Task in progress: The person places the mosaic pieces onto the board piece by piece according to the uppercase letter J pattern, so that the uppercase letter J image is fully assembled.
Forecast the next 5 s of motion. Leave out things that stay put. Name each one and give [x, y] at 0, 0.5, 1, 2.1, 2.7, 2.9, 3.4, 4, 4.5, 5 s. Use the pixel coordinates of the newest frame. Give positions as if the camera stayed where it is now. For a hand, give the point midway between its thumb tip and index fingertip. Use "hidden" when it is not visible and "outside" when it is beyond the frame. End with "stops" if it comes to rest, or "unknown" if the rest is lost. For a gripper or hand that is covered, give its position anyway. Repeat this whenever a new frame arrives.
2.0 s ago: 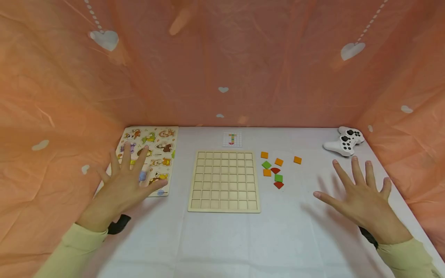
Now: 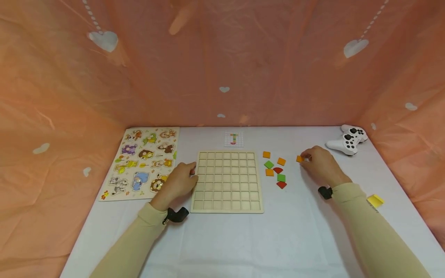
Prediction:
orange square tile: [300, 159] [295, 158] [252, 154] [219, 162] stops
right hand: [299, 161] [294, 160] [252, 157] [217, 163] [216, 163] [219, 162] [254, 159] [281, 160] stops

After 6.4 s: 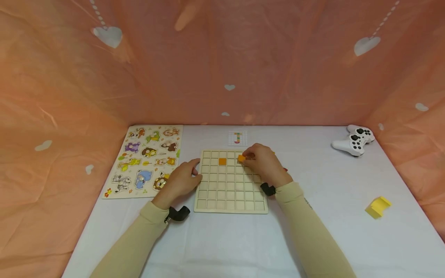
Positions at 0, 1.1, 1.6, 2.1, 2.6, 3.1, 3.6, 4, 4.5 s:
right hand: [240, 160] [238, 162] [238, 162] [245, 160] [279, 165] [288, 178] stops

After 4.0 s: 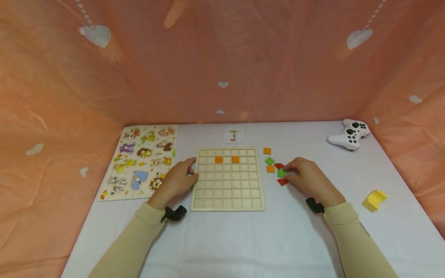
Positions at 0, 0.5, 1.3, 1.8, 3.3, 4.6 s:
green square tile: [282, 174] [281, 173] [246, 162] [227, 159] stops
right hand: [282, 174] [282, 175] [246, 164] [227, 160] [225, 161] [274, 162]

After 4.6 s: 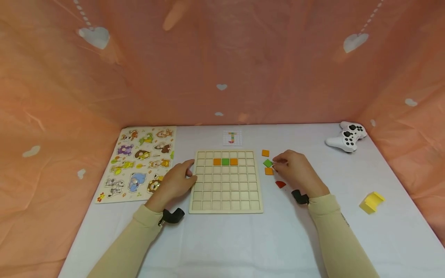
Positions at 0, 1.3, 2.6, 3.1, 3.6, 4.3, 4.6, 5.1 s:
orange square tile: [268, 171] [268, 172] [226, 169] stops
right hand: [272, 164] [269, 174] [226, 170] [225, 170] [224, 170] [224, 170] [229, 167] [254, 157]

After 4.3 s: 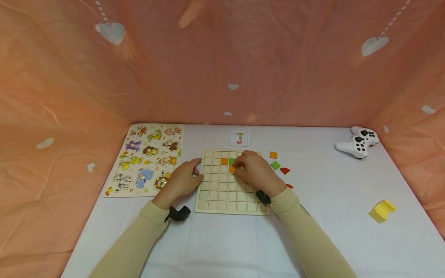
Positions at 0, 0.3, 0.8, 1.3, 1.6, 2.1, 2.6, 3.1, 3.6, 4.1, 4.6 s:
right hand: [231, 170] [236, 168] [262, 158] [273, 155] [272, 156] [275, 158] [273, 165] [270, 167] stops

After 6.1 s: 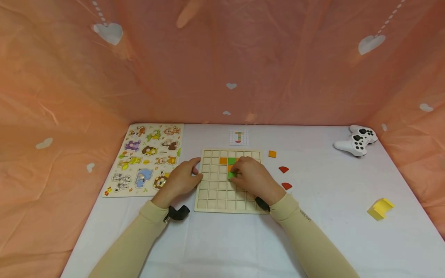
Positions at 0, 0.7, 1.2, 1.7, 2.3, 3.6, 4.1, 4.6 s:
orange square tile: [272, 154] [272, 154] [272, 154] [272, 154] hidden [272, 154] [263, 159] [244, 171]
right hand: [229, 177] [229, 177] [229, 178] [238, 171] [267, 160] [273, 156] [265, 161] [244, 173]

